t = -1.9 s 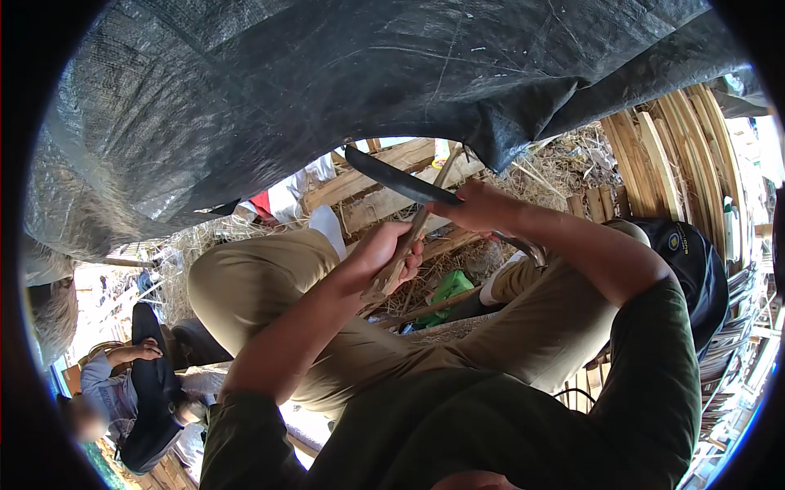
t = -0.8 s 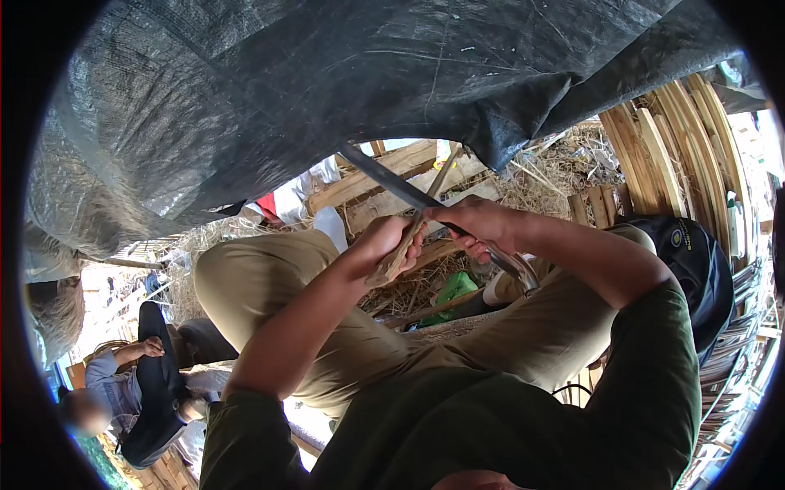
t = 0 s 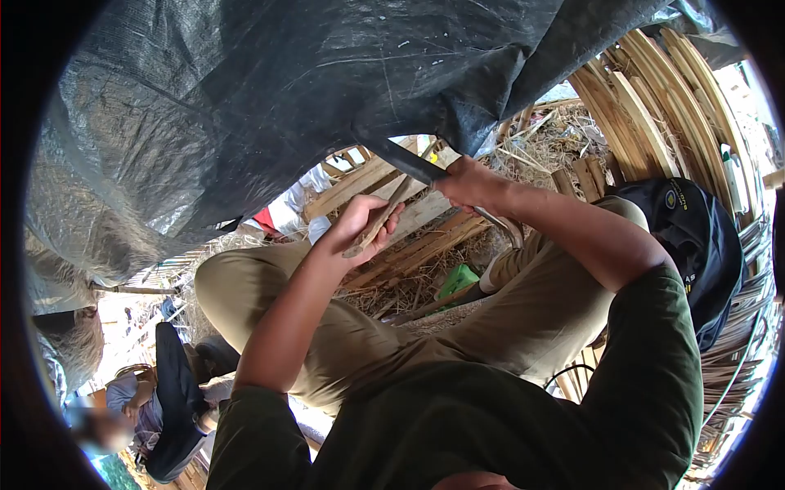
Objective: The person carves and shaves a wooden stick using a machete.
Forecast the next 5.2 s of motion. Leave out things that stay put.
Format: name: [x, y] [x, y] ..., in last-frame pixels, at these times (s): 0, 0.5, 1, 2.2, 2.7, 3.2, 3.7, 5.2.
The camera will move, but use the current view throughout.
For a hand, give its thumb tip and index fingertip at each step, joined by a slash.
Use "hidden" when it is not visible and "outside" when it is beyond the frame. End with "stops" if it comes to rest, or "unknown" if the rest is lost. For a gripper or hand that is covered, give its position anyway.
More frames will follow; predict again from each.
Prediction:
machete: [435, 175] [423, 175] [420, 169] [405, 174] [397, 186] [406, 174] [393, 184] [393, 189]
wooden stick: [394, 202] [380, 206] [369, 201] [373, 201] [372, 202] [371, 203] [369, 204] [375, 206]
left hand: [387, 200]/[406, 209] [373, 219]/[379, 228] [363, 217]/[369, 226] [369, 218]/[374, 226] [370, 217]/[376, 226] [369, 219]/[375, 226] [368, 216]/[374, 222] [372, 221]/[379, 228]
right hand: [435, 187]/[451, 196] [420, 178]/[441, 188] [416, 180]/[435, 191] [405, 173]/[424, 190] [397, 187]/[419, 207] [406, 177]/[430, 191] [395, 187]/[415, 211] [401, 187]/[419, 213]

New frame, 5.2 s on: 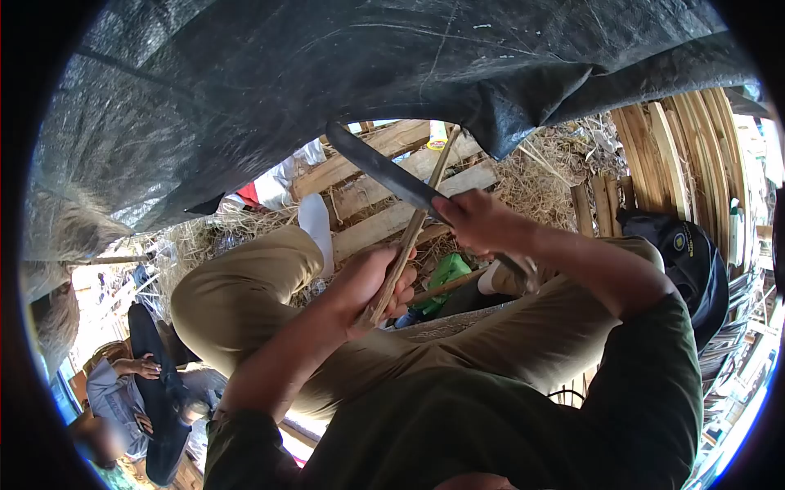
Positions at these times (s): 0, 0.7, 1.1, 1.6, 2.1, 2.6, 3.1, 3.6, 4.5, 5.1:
machete: [427, 198] [428, 196] [429, 198] [447, 185] [435, 203] [424, 207] [441, 196] [412, 222] [425, 219] [438, 202]
right hand: [439, 201]/[453, 230] [436, 207]/[453, 226] [440, 201]/[456, 228] [458, 221]/[459, 202] [435, 212]/[452, 223] [441, 216]/[449, 232] [441, 201]/[452, 215] [432, 230]/[435, 244] [438, 242]/[442, 252] [443, 226]/[450, 236]

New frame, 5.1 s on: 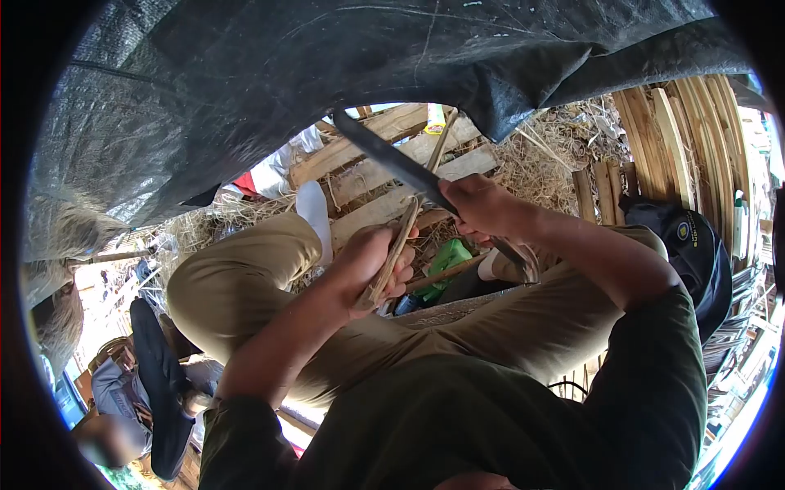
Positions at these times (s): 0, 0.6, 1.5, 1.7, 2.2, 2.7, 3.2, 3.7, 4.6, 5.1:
machete: [432, 186] [408, 212] [414, 221] [417, 223] [412, 237] [417, 231] [426, 239] [498, 175] [492, 161] [479, 179]
wooden stick: [412, 212] [417, 214] [425, 220] [427, 221] [422, 215] [427, 206] [422, 197] [423, 190] [418, 194] [416, 191]
left hand: [404, 224]/[415, 237] [405, 228]/[420, 246] [416, 229]/[419, 254] [414, 230]/[421, 254] [411, 224]/[416, 246] [418, 218]/[422, 237] [413, 205]/[419, 220] [405, 202]/[418, 213] [401, 208]/[412, 210] [398, 209]/[414, 216]
right hand: [437, 210]/[445, 220] [429, 212]/[443, 247] [425, 231]/[445, 258] [426, 231]/[448, 263] [425, 232]/[453, 270] [427, 232]/[453, 271] [437, 247]/[466, 291] [498, 213]/[528, 223] [505, 187]/[522, 190] [508, 197]/[504, 187]

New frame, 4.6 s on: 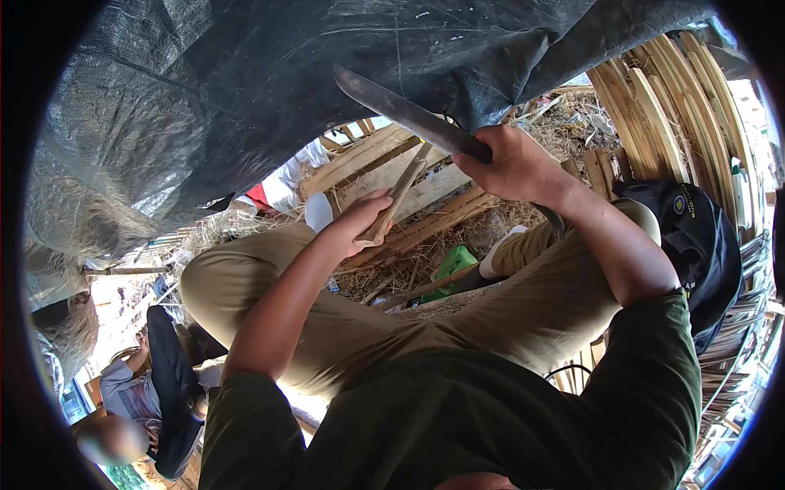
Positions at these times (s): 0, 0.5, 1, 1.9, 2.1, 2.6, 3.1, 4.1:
machete: [451, 138] [453, 164] [427, 171] [394, 176] [383, 178] [379, 214] [378, 186] [403, 172]
wooden stick: [404, 185] [402, 182] [389, 179] [386, 178] [388, 177] [398, 187] [388, 186] [389, 178]
left hand: [388, 197]/[400, 201] [386, 199]/[402, 206] [372, 196]/[382, 201] [373, 204]/[380, 211] [378, 202]/[383, 209] [382, 212]/[390, 228] [372, 218]/[383, 225] [372, 218]/[380, 214]
right hand: [465, 158]/[485, 162] [480, 176]/[478, 169] [450, 191]/[448, 171] [415, 178]/[445, 202] [406, 185]/[442, 214] [407, 215]/[442, 223] [404, 184]/[448, 209] [409, 178]/[454, 193]

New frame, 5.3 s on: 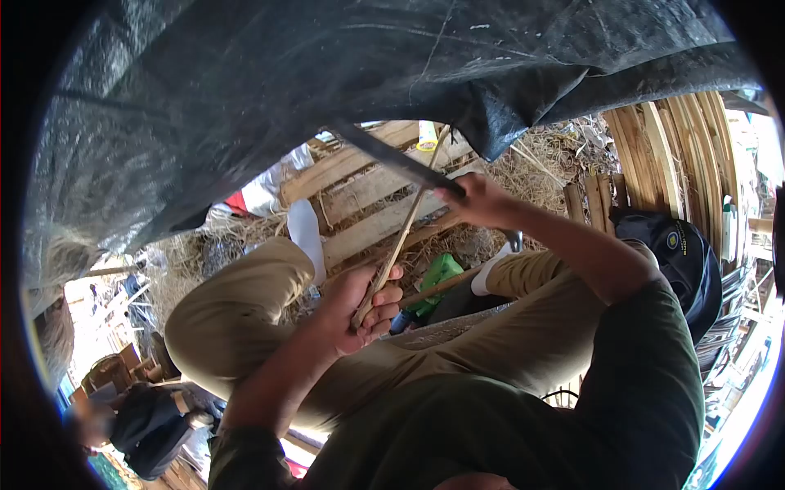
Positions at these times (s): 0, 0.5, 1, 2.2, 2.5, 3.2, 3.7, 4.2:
machete: [426, 176] [439, 171] [422, 187] [422, 191] [419, 193] [416, 207] [425, 196] [437, 197]
right hand: [440, 188]/[450, 191] [443, 179]/[463, 199] [441, 188]/[465, 218] [434, 193]/[459, 225] [430, 200]/[458, 227] [432, 204]/[457, 239] [445, 198]/[466, 231] [446, 199]/[464, 235]

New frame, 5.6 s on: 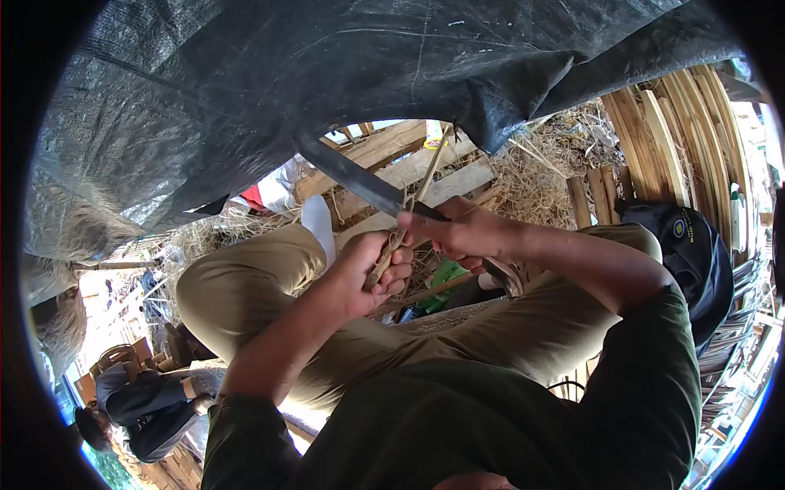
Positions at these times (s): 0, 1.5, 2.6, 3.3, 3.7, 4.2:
machete: [411, 209] [455, 186] [416, 184] [431, 166] [429, 167] [406, 195]
wooden stick: [413, 207] [429, 206] [404, 196] [403, 190] [403, 190] [409, 193]
left hand: [399, 234]/[408, 241] [409, 227]/[422, 238] [383, 224]/[402, 217] [381, 219]/[397, 212] [379, 217]/[395, 216] [384, 221]/[406, 222]
right hand: [410, 213]/[437, 246] [462, 194]/[477, 205] [429, 184]/[454, 205] [434, 169]/[458, 205] [433, 166]/[455, 205] [426, 190]/[443, 226]

